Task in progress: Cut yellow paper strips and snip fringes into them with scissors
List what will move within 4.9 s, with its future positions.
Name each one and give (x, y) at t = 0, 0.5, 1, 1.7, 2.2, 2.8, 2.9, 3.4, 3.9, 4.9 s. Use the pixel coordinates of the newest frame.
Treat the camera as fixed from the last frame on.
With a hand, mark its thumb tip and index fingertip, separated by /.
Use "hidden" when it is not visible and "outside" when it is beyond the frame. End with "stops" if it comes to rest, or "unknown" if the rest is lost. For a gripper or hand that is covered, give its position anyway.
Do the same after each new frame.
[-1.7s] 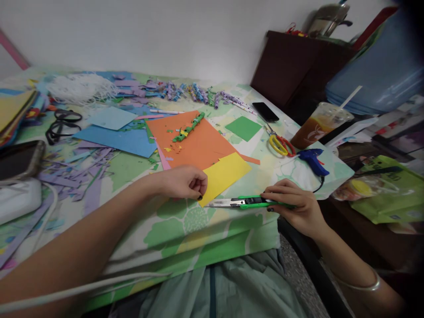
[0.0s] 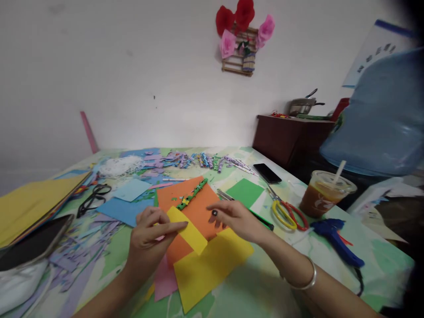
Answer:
red and yellow scissors: (284, 210) (284, 210) (284, 210) (284, 210) (284, 210) (284, 210) (284, 210) (282, 211) (277, 192) (227, 210)
yellow paper strip: (187, 231) (190, 226) (180, 222) (173, 233) (173, 233) (172, 235) (172, 235) (171, 232) (156, 228) (163, 225)
left hand: (177, 224)/(188, 224) (185, 221)/(185, 206) (182, 219)/(180, 221) (185, 223)/(176, 225) (184, 222)/(180, 224) (184, 220)/(179, 227) (183, 221)/(179, 225) (184, 226)/(180, 226) (165, 222)/(167, 221) (170, 214)/(170, 216)
right hand: (212, 212)/(205, 213) (194, 236)/(194, 228) (223, 205)/(216, 205) (251, 194)/(253, 191) (272, 202)/(274, 201) (260, 195)/(261, 192) (262, 195)/(263, 192) (278, 205)/(281, 203) (274, 182)/(275, 180) (228, 197)/(219, 194)

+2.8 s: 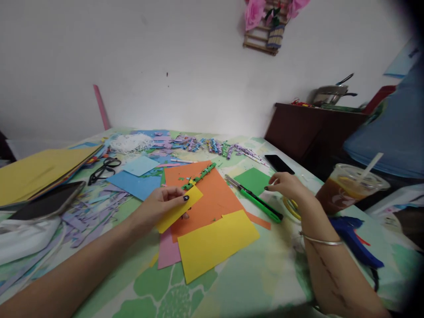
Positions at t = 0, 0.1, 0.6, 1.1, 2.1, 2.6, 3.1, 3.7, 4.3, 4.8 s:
red and yellow scissors: (291, 206) (291, 206) (293, 202) (292, 182) (243, 190) (226, 200) (219, 215) (216, 220) stops
yellow paper strip: (179, 209) (178, 209) (178, 206) (163, 201) (170, 199) (180, 191) (191, 195) (191, 198) stops
left hand: (192, 196)/(186, 202) (191, 197)/(186, 201) (191, 202)/(187, 201) (172, 196)/(174, 196) (178, 189)/(177, 192) (177, 180)/(175, 181) (186, 189)/(184, 191) (188, 192)/(186, 195) stops
right hand: (270, 184)/(271, 182) (272, 185)/(274, 182) (289, 196)/(291, 195) (288, 172)/(288, 170) (239, 179)/(229, 176) (218, 194)/(212, 203) (204, 220)/(205, 209) (199, 225)/(200, 223) (197, 227)/(204, 229) (198, 225)/(201, 227)

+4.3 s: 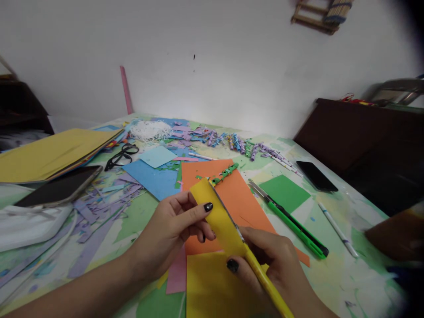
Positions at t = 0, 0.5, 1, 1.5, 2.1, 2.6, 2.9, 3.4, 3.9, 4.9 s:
red and yellow scissors: (252, 258) (252, 257) (253, 257) (252, 256) (253, 256) (261, 239) (268, 236) (265, 243) (259, 242) (258, 244)
yellow paper strip: (218, 217) (218, 220) (219, 221) (219, 221) (219, 221) (211, 211) (198, 210) (183, 222) stops
left hand: (215, 208)/(211, 209) (215, 209)/(211, 211) (216, 211)/(214, 215) (216, 211)/(215, 215) (217, 213)/(215, 216) (206, 199)/(204, 201) (206, 200)/(211, 190) (204, 207)/(202, 208) (211, 206)/(206, 214) (202, 197)/(198, 212)
right hand: (224, 262)/(229, 261) (225, 261)/(227, 258) (225, 256)/(224, 256) (225, 258)/(222, 255) (226, 255)/(226, 258) (241, 236)/(234, 230) (258, 238)/(240, 232) (250, 263)/(252, 255) (245, 265)/(253, 256) (238, 259)/(247, 255)

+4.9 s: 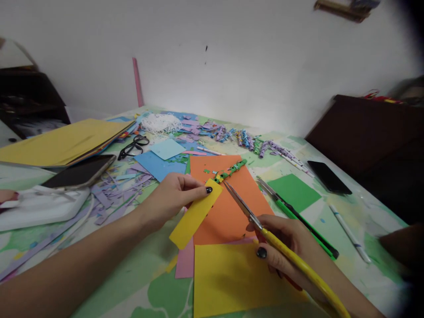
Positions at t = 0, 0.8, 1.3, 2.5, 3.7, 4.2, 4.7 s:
red and yellow scissors: (270, 238) (291, 217) (316, 213) (332, 220) hidden (318, 217) (333, 200)
yellow paper strip: (195, 214) (199, 212) (220, 211) (234, 211) (213, 234) (206, 229) (202, 223)
left hand: (212, 190)/(208, 204) (214, 201)/(214, 201) (221, 209)/(224, 211) (222, 209)/(220, 202) (235, 229)/(227, 234) (230, 217)/(220, 224) (226, 210)/(222, 218)
right hand: (248, 252)/(256, 249) (282, 206)/(283, 202) (311, 210)/(316, 210) (257, 219)/(253, 204) (288, 204)/(285, 198) (311, 213)/(319, 207) (318, 190)/(318, 182)

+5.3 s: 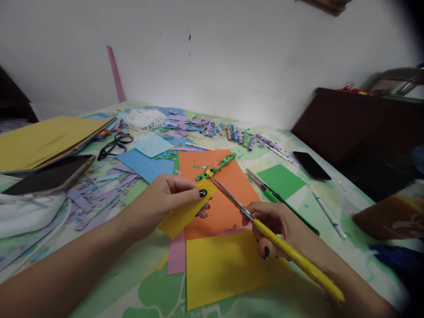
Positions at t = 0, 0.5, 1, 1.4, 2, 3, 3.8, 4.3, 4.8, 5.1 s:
red and yellow scissors: (266, 231) (261, 236) (256, 239) (255, 239) (253, 239) (255, 240) (265, 229) (274, 223) (274, 215) (269, 210)
yellow paper strip: (187, 208) (185, 211) (188, 213) (188, 213) (187, 213) (186, 217) (195, 209) (205, 177) (215, 194) (229, 230)
left hand: (208, 192)/(208, 203) (208, 191)/(210, 200) (211, 194)/(213, 204) (211, 193)/(213, 204) (210, 194)/(212, 205) (209, 197)/(211, 208) (209, 192)/(211, 200) (199, 180)/(206, 184) (213, 211)/(213, 195) (222, 244)/(224, 244)
right hand: (248, 255)/(253, 237) (241, 262)/(244, 240) (232, 272)/(238, 240) (232, 275)/(237, 242) (238, 270)/(239, 247) (238, 269)/(238, 249) (242, 244)/(250, 231) (264, 222)/(248, 222) (261, 207)/(250, 206) (249, 212)/(254, 197)

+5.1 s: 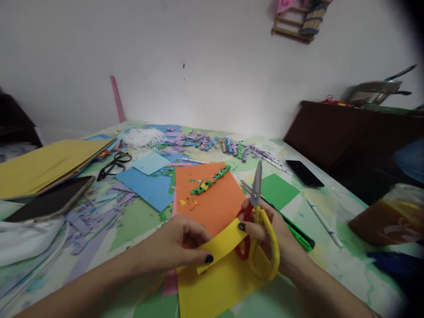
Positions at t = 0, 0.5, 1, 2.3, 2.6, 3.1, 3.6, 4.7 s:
red and yellow scissors: (258, 223) (247, 239) (261, 245) (246, 246) (248, 242) (266, 229) (272, 224) (272, 224)
yellow paper strip: (222, 245) (204, 262) (178, 222) (185, 218) (183, 216) (193, 243) (202, 244) (200, 237)
left hand: (215, 260)/(218, 260) (224, 244)/(221, 248) (197, 201)/(192, 207) (194, 197)/(192, 203) (192, 195)/(191, 197) (207, 232)/(208, 234) (210, 232)/(214, 236) (187, 244)/(189, 249)
right hand: (239, 225)/(245, 210) (225, 245)/(231, 228) (245, 257)/(241, 249) (232, 269)/(233, 252) (233, 252)/(236, 245) (265, 228)/(263, 226) (227, 237)/(218, 238) (221, 241)/(216, 244)

